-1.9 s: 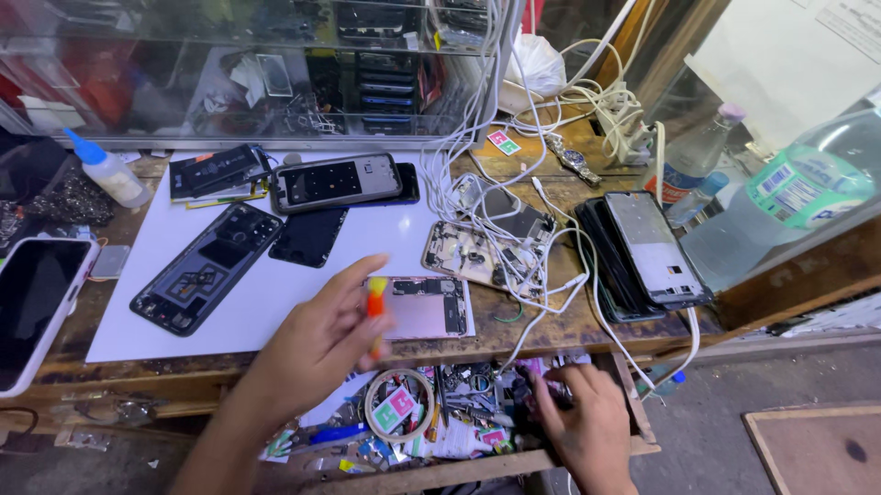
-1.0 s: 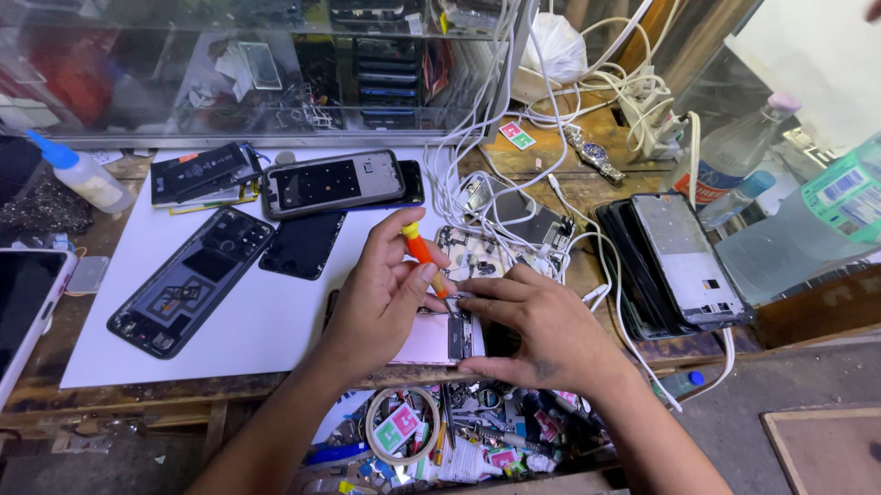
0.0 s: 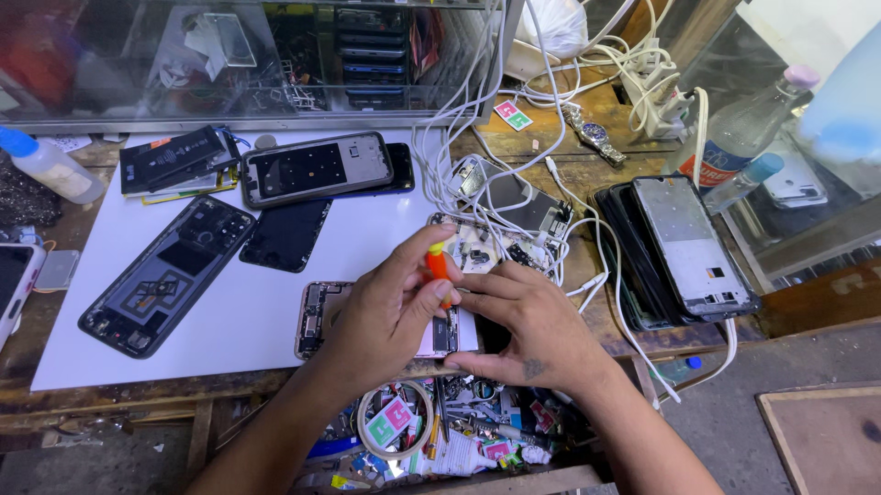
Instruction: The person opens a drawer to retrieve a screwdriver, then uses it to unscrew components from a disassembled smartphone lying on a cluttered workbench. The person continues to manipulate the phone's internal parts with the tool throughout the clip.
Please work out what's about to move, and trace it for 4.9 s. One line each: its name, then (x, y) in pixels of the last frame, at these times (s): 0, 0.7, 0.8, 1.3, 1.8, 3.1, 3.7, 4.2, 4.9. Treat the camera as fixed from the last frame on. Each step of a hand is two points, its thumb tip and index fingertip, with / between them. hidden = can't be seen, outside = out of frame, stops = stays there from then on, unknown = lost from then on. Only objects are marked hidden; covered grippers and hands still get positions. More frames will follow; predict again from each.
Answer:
orange screwdriver with yellow cap: (439, 274) (458, 297) (461, 294) (464, 291) (454, 283) (448, 292) (446, 295) (444, 294) (439, 287)
left hand: (447, 288)/(451, 227) (477, 320)/(480, 270) (473, 311)/(481, 269) (472, 309)/(481, 265) (462, 292)/(470, 255) (449, 292)/(462, 259) (441, 294)/(457, 263) (445, 299)/(457, 258) (438, 293)/(448, 250)
right hand: (454, 366)/(453, 297) (454, 366)/(463, 312) (455, 366)/(470, 313) (454, 366)/(463, 306) (453, 367)/(458, 298) stops

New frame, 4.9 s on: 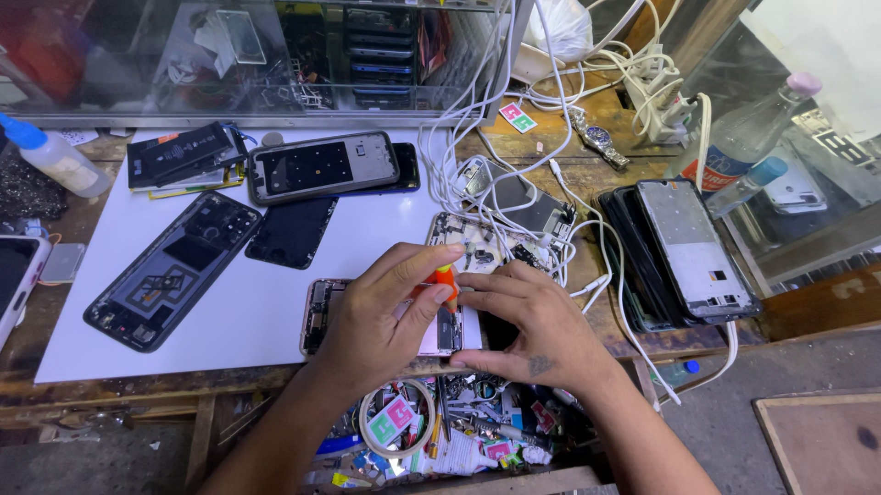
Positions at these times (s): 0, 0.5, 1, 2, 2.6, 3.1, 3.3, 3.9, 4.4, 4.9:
orange screwdriver with yellow cap: (446, 286) (450, 288) (452, 288) (455, 292) (450, 291) (442, 279) (443, 279) (449, 283) (464, 285) (469, 287)
left hand: (445, 292)/(456, 249) (451, 299)/(460, 254) (462, 305)/(470, 255) (464, 310)/(473, 263) (458, 307)/(468, 259) (452, 296)/(450, 240) (453, 297)/(452, 242) (461, 304)/(463, 251) (469, 303)/(481, 256) (474, 303)/(489, 263)

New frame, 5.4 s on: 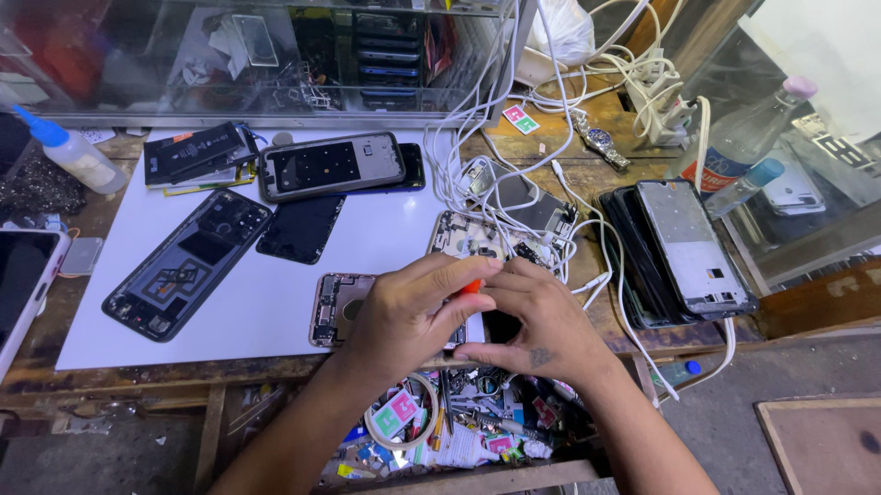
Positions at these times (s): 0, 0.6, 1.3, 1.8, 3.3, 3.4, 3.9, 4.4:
orange screwdriver with yellow cap: (471, 287) (460, 285) (455, 277) (461, 283) (468, 305) (469, 304) (433, 291) (433, 298)
left hand: (485, 306)/(490, 263) (480, 302)/(481, 262) (471, 295)/(471, 248) (472, 302)/(479, 254) (481, 323)/(491, 283) (484, 323)/(495, 280) (440, 303)/(448, 260) (437, 305)/(445, 264)
right hand: (464, 361)/(476, 309) (462, 364)/(468, 299) (462, 363)/(467, 292) (461, 364)/(466, 299) (463, 364)/(471, 315) (463, 364)/(477, 319) (462, 361)/(453, 294) (464, 361)/(453, 315)

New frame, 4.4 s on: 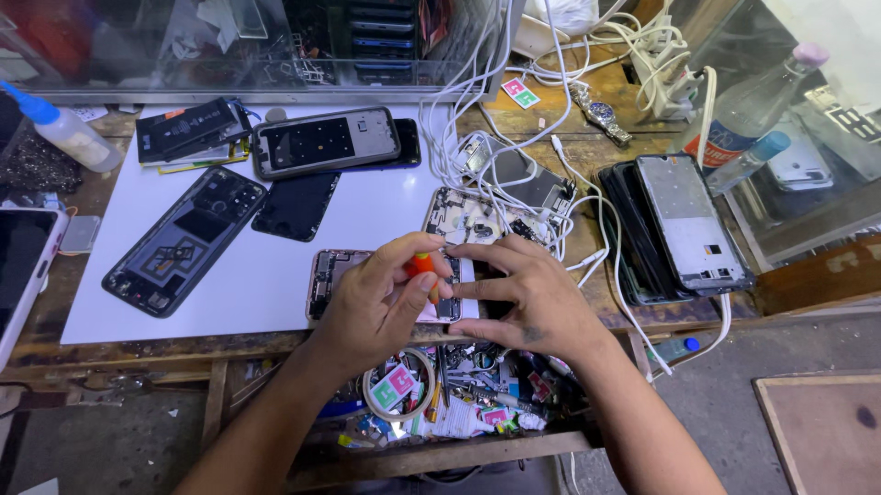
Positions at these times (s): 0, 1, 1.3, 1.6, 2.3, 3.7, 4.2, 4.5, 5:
orange screwdriver with yellow cap: (427, 274) (444, 297) (440, 313) hidden hidden (431, 301) stops
left hand: (432, 281)/(439, 240) (444, 309)/(466, 282) (457, 327)/(470, 288) (449, 306)/(463, 275) (442, 305)/(457, 273) (441, 314)/(456, 277) (442, 309)/(463, 275) (425, 301)/(459, 271) (442, 313)/(460, 267)

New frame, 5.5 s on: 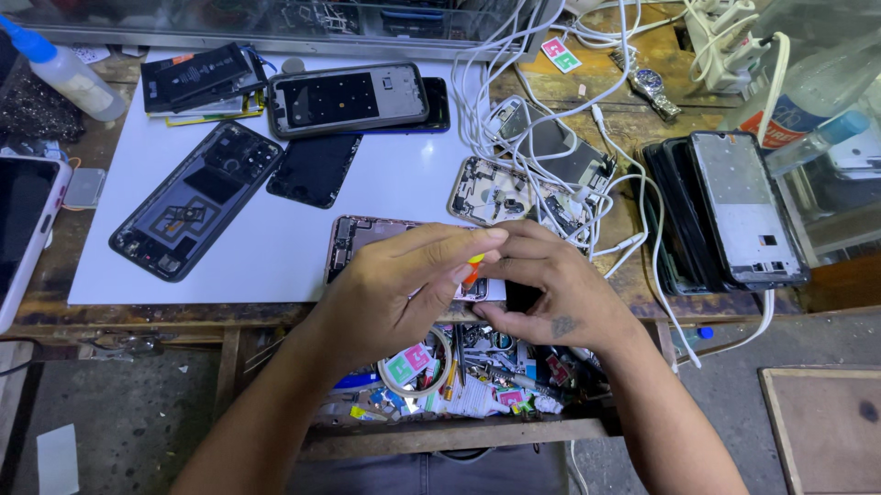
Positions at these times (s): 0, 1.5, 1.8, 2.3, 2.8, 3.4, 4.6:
orange screwdriver with yellow cap: (471, 274) (474, 270) (472, 272) (448, 235) (448, 233) (407, 194) (467, 252)
left hand: (469, 279)/(499, 241) (477, 288)/(500, 242) (478, 296)/(500, 243) (456, 252)/(457, 189) (456, 248)/(450, 186) (417, 203)/(393, 144) (473, 265)/(485, 209)
right hand: (486, 313)/(476, 270) (491, 310)/(477, 275) (490, 310)/(478, 276) (487, 312)/(473, 273) (486, 292)/(483, 279) (465, 291)/(455, 270) (490, 315)/(475, 275)

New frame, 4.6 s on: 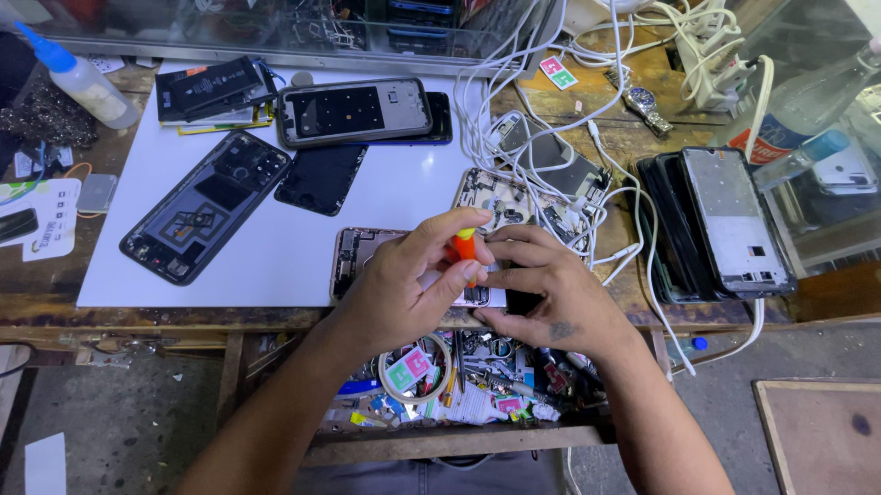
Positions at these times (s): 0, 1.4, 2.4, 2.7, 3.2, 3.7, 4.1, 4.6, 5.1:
orange screwdriver with yellow cap: (468, 256) (483, 282) (484, 281) (488, 285) (477, 272) (475, 280) (475, 271) (471, 275) (473, 267)
left hand: (474, 269)/(486, 214) (497, 291)/(511, 253) (489, 292)/(511, 257) (489, 298)/(514, 257) (478, 272)/(501, 238) (481, 293)/(497, 252) (462, 274)/(493, 239) (486, 294)/(499, 246) (476, 274)/(492, 230)

